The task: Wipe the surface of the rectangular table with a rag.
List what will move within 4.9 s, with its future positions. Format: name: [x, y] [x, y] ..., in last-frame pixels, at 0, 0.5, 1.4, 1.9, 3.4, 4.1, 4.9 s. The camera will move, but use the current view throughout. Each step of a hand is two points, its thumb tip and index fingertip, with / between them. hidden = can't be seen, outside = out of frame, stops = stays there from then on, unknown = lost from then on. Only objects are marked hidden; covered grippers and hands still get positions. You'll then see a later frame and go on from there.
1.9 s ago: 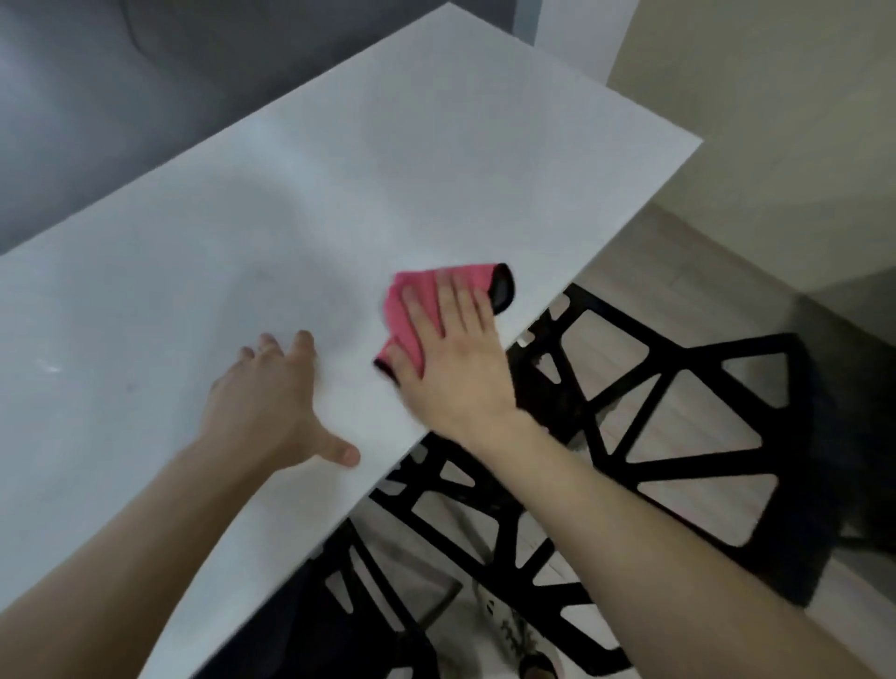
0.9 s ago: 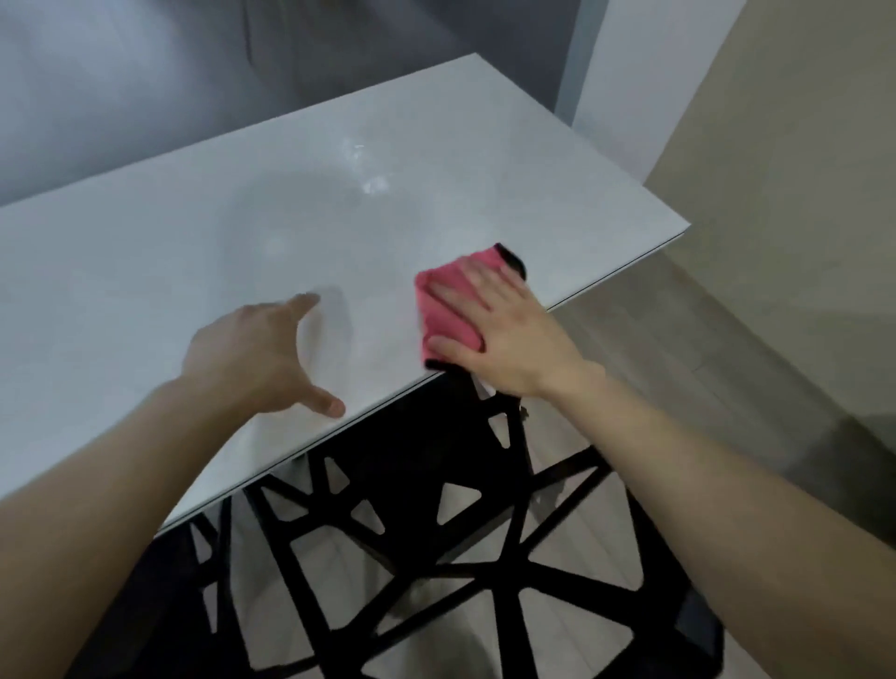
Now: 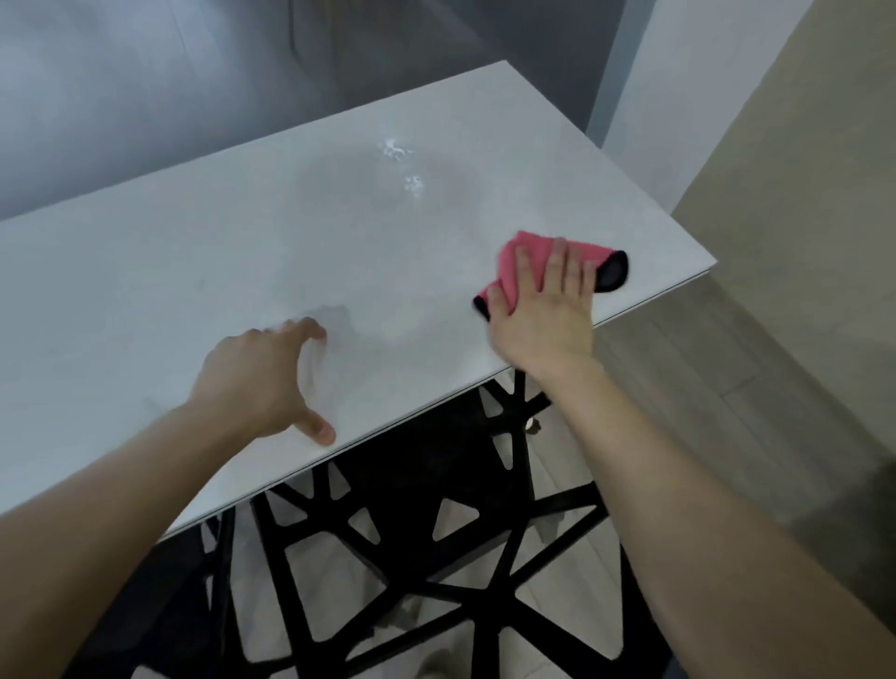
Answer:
pink rag with black trim: [549, 273] [369, 328] [394, 250] [412, 207] [370, 148] [343, 136] [362, 139]
left hand: [352, 445]/[329, 329] [348, 437]/[326, 313] [303, 370]/[271, 253] [302, 374]/[270, 252] [332, 295]/[275, 214] [301, 274]/[266, 183] [302, 275]/[270, 180]
right hand: [494, 286]/[524, 247] [350, 374]/[333, 316] [372, 281]/[376, 227] [375, 224]/[398, 183] [341, 170]/[348, 135] [308, 158]/[320, 116] [335, 152]/[344, 118]

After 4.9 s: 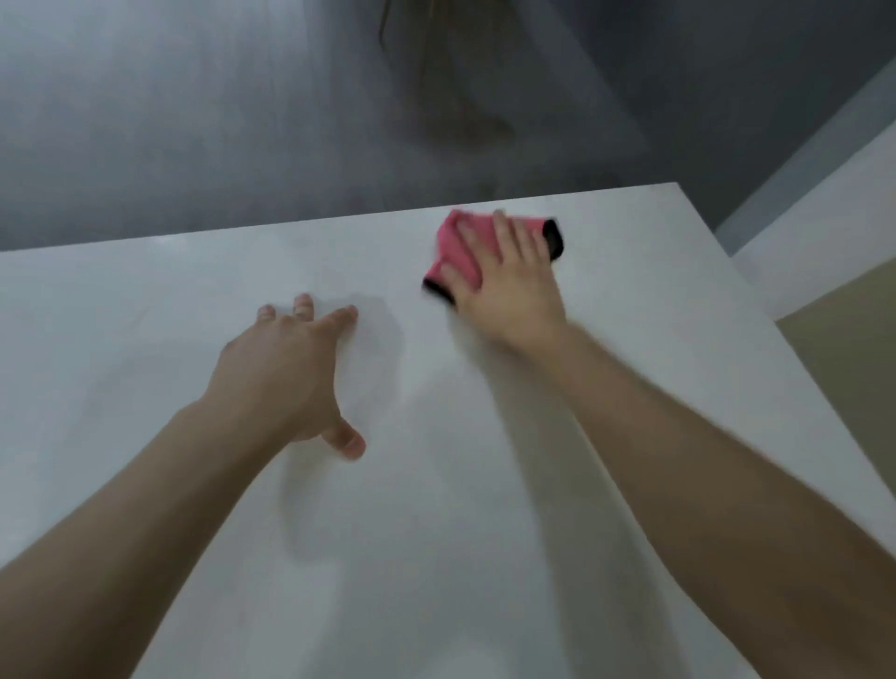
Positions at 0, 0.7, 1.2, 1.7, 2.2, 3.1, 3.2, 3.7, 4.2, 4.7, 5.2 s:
pink rag with black trim: [487, 252] [617, 356] [626, 338] [671, 265] [662, 206] [677, 615] [594, 659] [631, 627] [781, 617] [813, 568] [703, 459]
left hand: [378, 462]/[360, 294] [542, 447]/[516, 285] [542, 451]/[517, 286] [600, 412]/[595, 269] [592, 409]/[589, 264] outside/[541, 597] outside/[553, 620] outside/[535, 594] outside/[558, 595] [764, 672]/[629, 509] [760, 643]/[644, 486]
right hand: [449, 264]/[469, 215] [582, 376]/[587, 309] [596, 358]/[594, 297] [644, 268]/[652, 225] [642, 210]/[653, 177] [629, 647]/[648, 551] outside/[539, 600] outside/[584, 575] [743, 676]/[722, 566] [812, 646]/[760, 551] [696, 517]/[649, 432]

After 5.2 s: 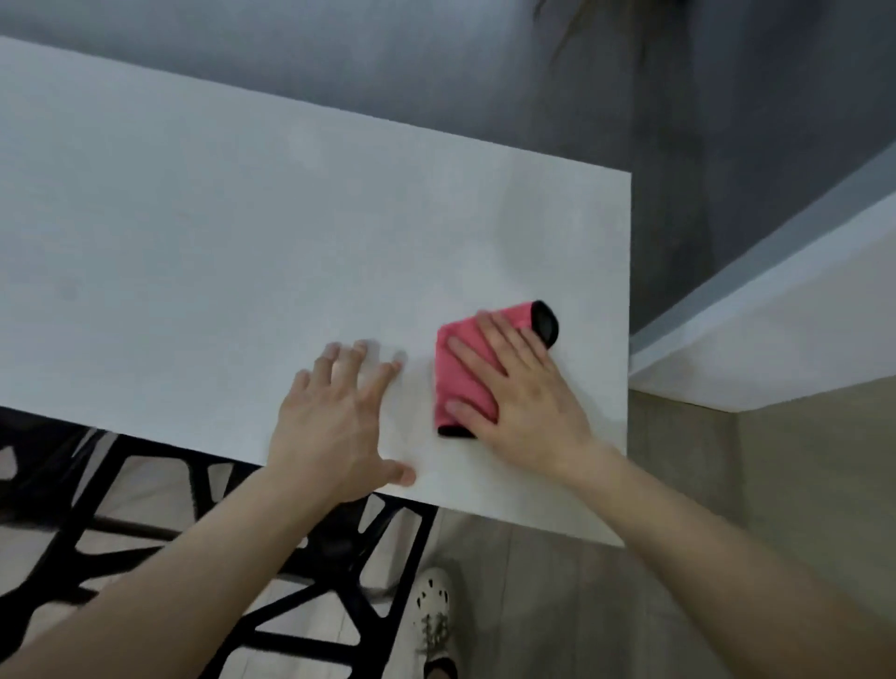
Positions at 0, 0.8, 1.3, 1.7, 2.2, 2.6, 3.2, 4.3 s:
pink rag with black trim: [487, 361] [440, 206] [482, 333] [512, 310] [500, 281] [348, 321] [386, 574] outside
left hand: [432, 468]/[407, 334] [374, 407]/[340, 273] [392, 347]/[368, 317] [475, 340]/[458, 337] [476, 196]/[535, 145] [154, 234]/[110, 194] [187, 500]/[238, 412] unknown
right hand: [456, 393]/[460, 328] [402, 229]/[426, 189] [524, 299]/[515, 280] [581, 291]/[556, 277] [533, 292]/[494, 274] [445, 297]/[468, 303] [388, 495]/[400, 530] unknown

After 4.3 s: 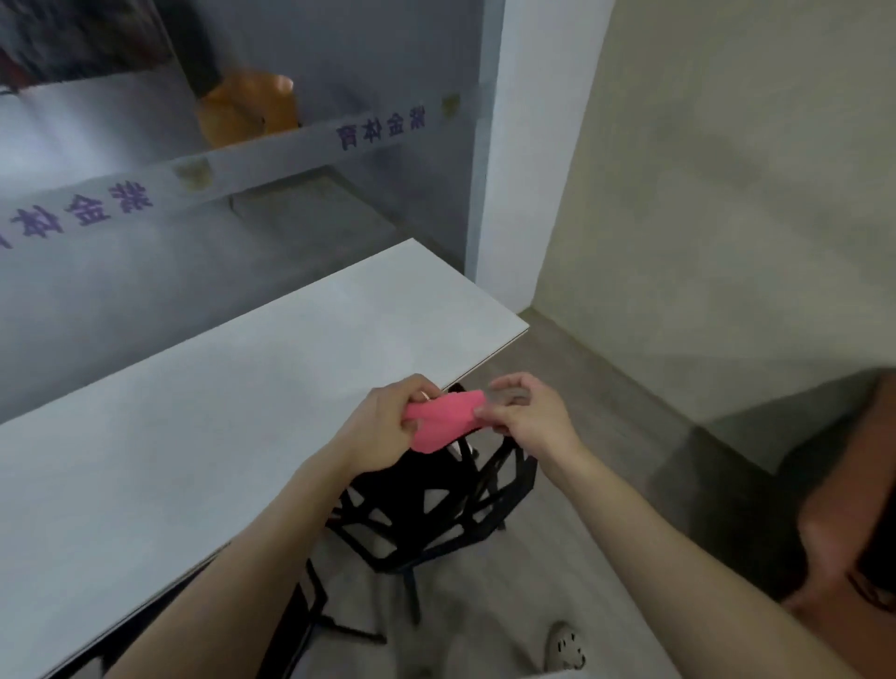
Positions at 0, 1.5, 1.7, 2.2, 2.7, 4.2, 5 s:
pink rag with black trim: [445, 419] outside outside outside outside outside outside
left hand: [400, 428]/[437, 402] outside outside outside outside outside outside
right hand: [475, 419]/[489, 398] outside outside outside outside outside outside

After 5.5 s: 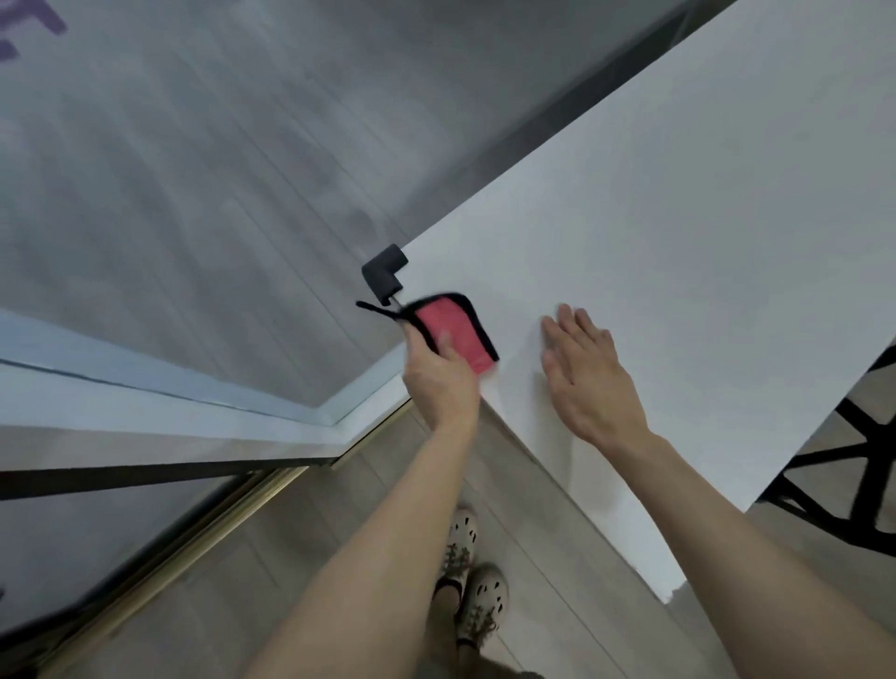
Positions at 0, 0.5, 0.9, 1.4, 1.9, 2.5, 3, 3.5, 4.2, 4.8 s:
pink rag with black trim: [448, 335] [475, 365] [464, 346] [476, 359] [537, 430] [576, 478] [677, 643] [824, 574] [704, 504] [691, 530]
left hand: [436, 335]/[402, 319] [489, 365]/[455, 335] [489, 336]/[438, 311] [500, 358]/[448, 329] [554, 429]/[505, 390] [599, 477]/[547, 440] [686, 668]/[672, 600] [779, 604]/[843, 546] [641, 523]/[749, 438] [640, 528]/[752, 444]
right hand: [552, 350]/[549, 316] [554, 341]/[548, 315] [522, 315]/[508, 276] [522, 316]/[504, 277] [524, 313]/[503, 279] [695, 476]/[679, 425] [690, 471]/[670, 421] [831, 569]/[803, 550] [727, 497]/[739, 492] [701, 529]/[741, 511]

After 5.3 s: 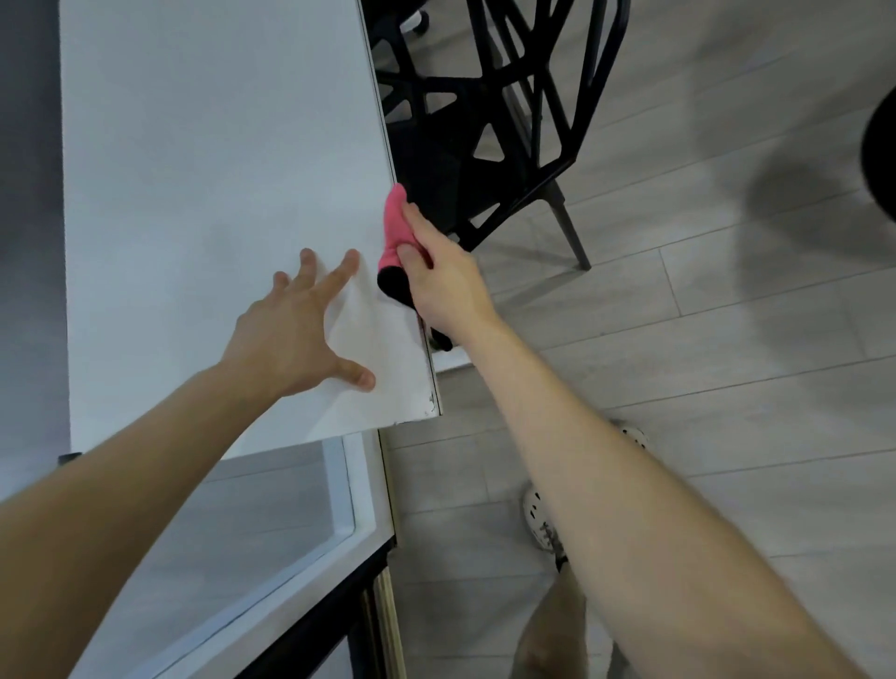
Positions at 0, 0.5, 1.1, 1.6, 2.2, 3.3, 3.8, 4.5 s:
pink rag with black trim: [403, 252] [383, 211] [378, 160] [352, 25] outside outside outside outside
left hand: [386, 385]/[357, 235] [342, 269]/[325, 171] [340, 200]/[330, 68] [298, 62]/[286, 18] outside outside outside outside
right hand: [406, 244]/[407, 189] [386, 203]/[394, 157] [373, 162]/[381, 104] [347, 29]/outside outside outside outside outside

